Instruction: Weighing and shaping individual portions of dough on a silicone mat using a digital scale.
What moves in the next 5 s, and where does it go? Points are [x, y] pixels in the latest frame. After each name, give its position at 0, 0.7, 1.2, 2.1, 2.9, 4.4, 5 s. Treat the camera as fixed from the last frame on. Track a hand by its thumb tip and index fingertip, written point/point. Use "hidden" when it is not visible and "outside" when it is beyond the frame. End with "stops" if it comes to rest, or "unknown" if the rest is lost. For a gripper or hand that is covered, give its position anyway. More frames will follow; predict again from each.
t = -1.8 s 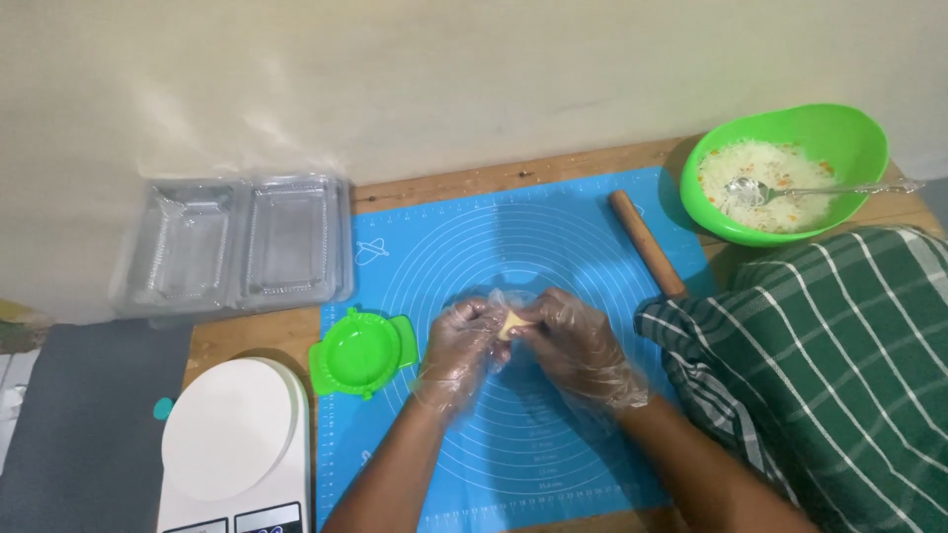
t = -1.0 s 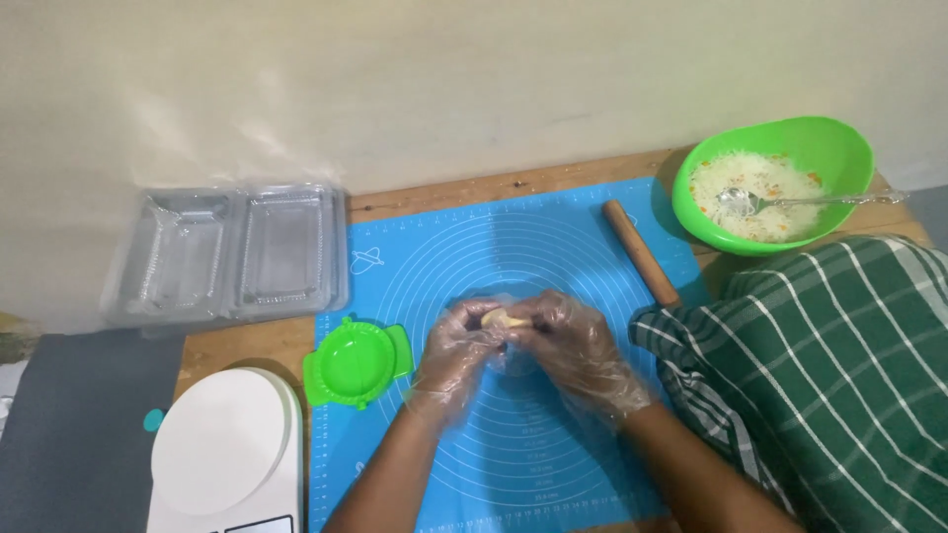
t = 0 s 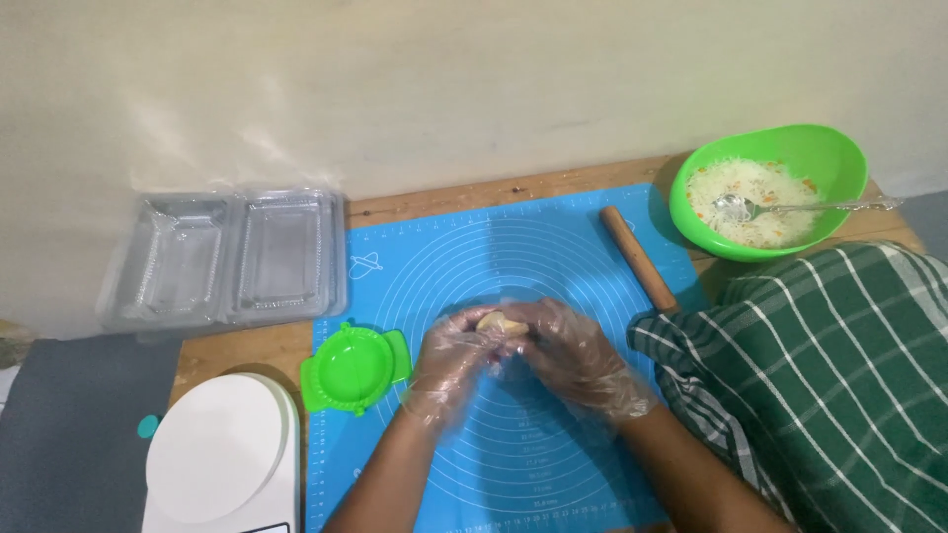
left hand: [516, 324]/[508, 312] [504, 332]/[506, 316] [509, 324]/[501, 307] [535, 334]/[516, 334] [498, 321]/[502, 323] [599, 396]/[573, 390] [461, 292]/[444, 292]
right hand: [502, 334]/[512, 323] [509, 337]/[515, 329] [518, 333]/[520, 313] [506, 336]/[505, 319] [522, 314]/[505, 297] [523, 310]/[560, 242] [471, 438]/[508, 368]

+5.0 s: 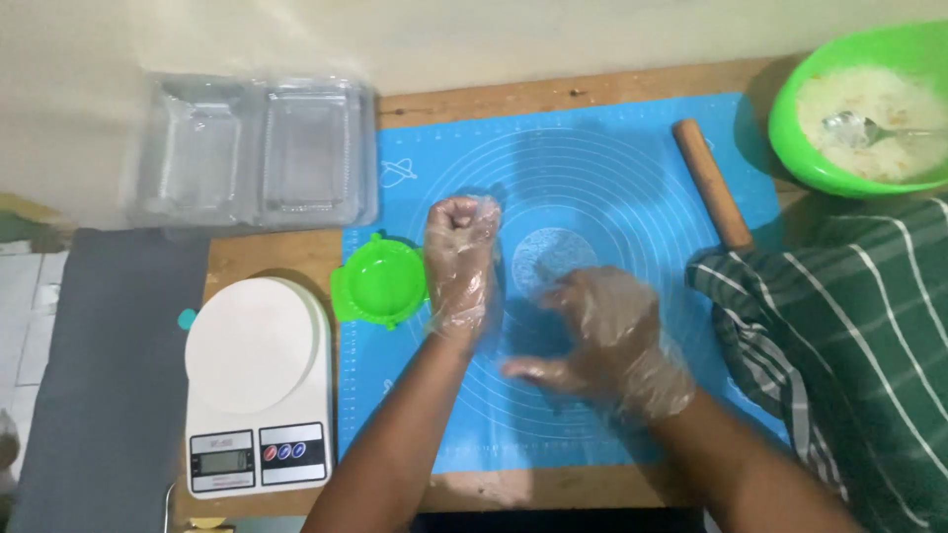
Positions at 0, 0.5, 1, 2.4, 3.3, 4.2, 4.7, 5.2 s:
small piece of yellow dough: hidden [500, 256] [503, 254] [554, 248] [562, 251] [559, 259] [566, 251] [553, 252]
left hand: [502, 209]/[482, 207] [476, 204]/[498, 196] [425, 205]/[503, 188] [572, 257]/[552, 226] [563, 260]/[543, 239] [556, 251]/[549, 236] [567, 264]/[542, 242] [548, 250]/[542, 235]
right hand: [504, 365]/[550, 296] [488, 344]/[507, 347] [479, 352]/[510, 345] [560, 244]/[562, 231] [562, 242]/[570, 231] [570, 245]/[576, 230] [572, 248]/[577, 233] [562, 248]/[568, 240]

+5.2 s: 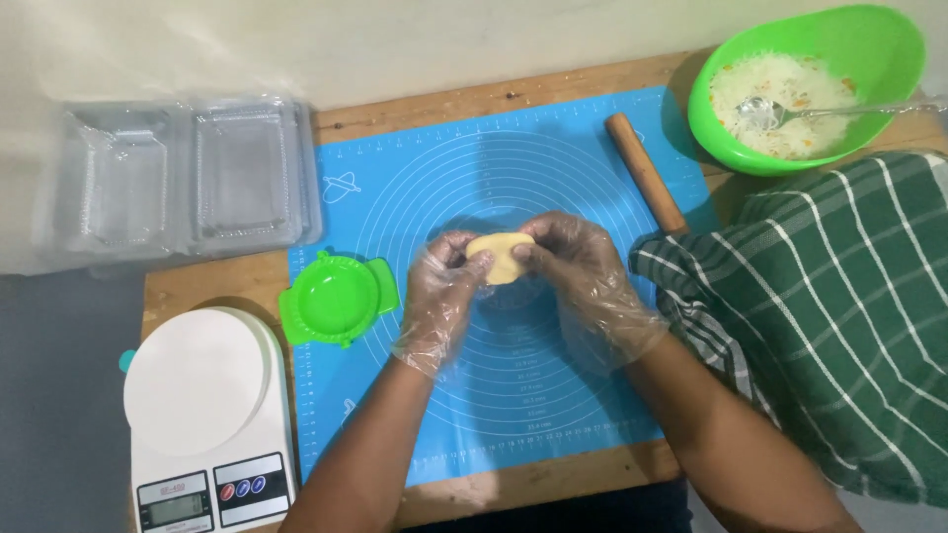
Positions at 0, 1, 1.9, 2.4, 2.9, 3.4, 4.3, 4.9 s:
left hand: [496, 253]/[490, 239] [518, 266]/[509, 257] [526, 253]/[500, 213] [512, 247]/[492, 223] [505, 254]/[485, 226] [506, 258]/[489, 223] [493, 243]/[488, 233] [497, 240]/[492, 227]

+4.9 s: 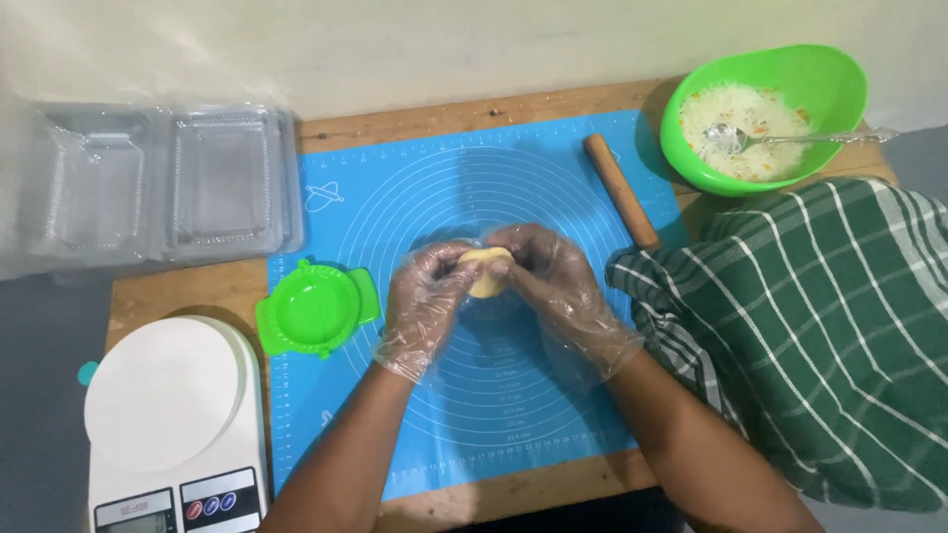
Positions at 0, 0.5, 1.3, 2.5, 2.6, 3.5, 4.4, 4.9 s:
left hand: [479, 251]/[474, 238] [485, 267]/[476, 243] [486, 265]/[460, 231] [482, 271]/[471, 253] [481, 269]/[472, 250] [490, 271]/[469, 252] [482, 257]/[475, 248] [487, 257]/[477, 244]
right hand: [488, 258]/[491, 241] [496, 261]/[496, 245] [491, 262]/[497, 247] [487, 265]/[493, 256] [481, 269]/[490, 256] [481, 270]/[490, 253] [481, 265]/[489, 256] [475, 273]/[483, 253]

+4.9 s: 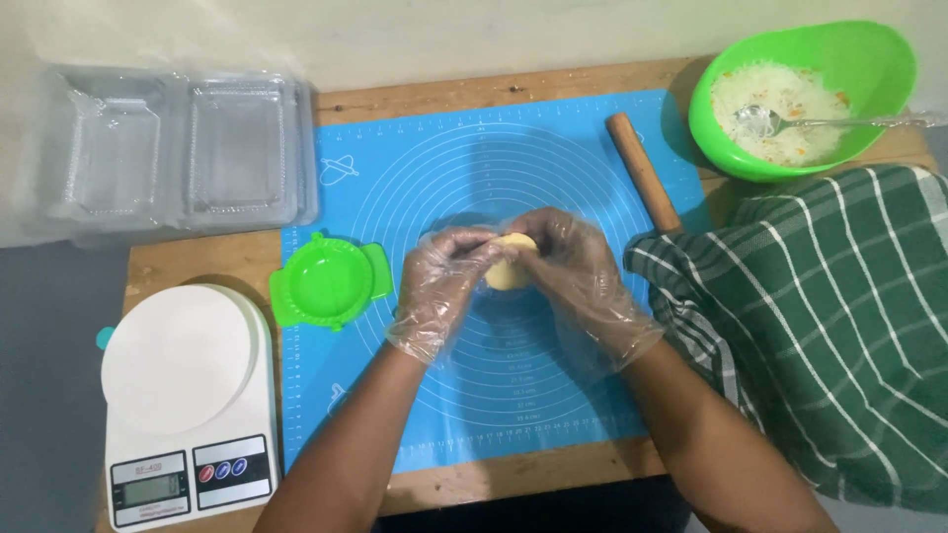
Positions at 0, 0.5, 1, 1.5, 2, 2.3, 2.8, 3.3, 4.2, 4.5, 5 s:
left hand: [505, 234]/[495, 222] [502, 255]/[500, 236] [502, 254]/[493, 236] [505, 253]/[495, 239] [501, 246]/[485, 230] [494, 243]/[484, 228] [511, 255]/[484, 225] [501, 239]/[487, 215] [502, 254]/[493, 232] [510, 253]/[498, 228] [525, 258]/[500, 237]
right hand: [493, 249]/[502, 230] [500, 237]/[508, 231] [503, 238]/[509, 229] [505, 236]/[511, 229] [503, 239]/[511, 227] [515, 233]/[520, 225] [506, 238]/[516, 222] [502, 246]/[508, 235] [510, 238]/[514, 233] stops

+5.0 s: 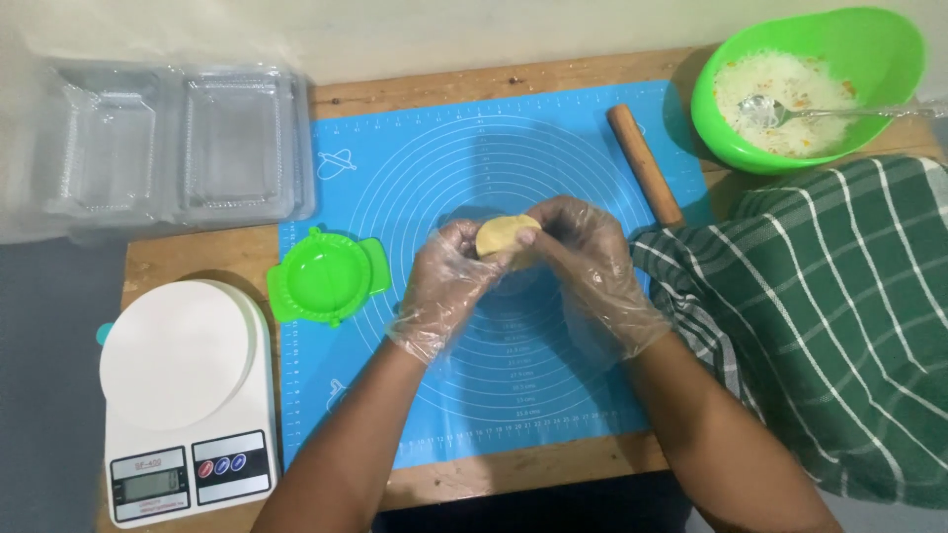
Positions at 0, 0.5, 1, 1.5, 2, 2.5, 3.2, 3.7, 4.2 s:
left hand: [523, 252]/[498, 231] [496, 244]/[489, 232] [502, 247]/[488, 230] [500, 240]/[488, 221] [503, 248]/[487, 226] [503, 240]/[479, 217] [498, 227]/[491, 215] [506, 247]/[492, 213] [513, 251]/[495, 233]

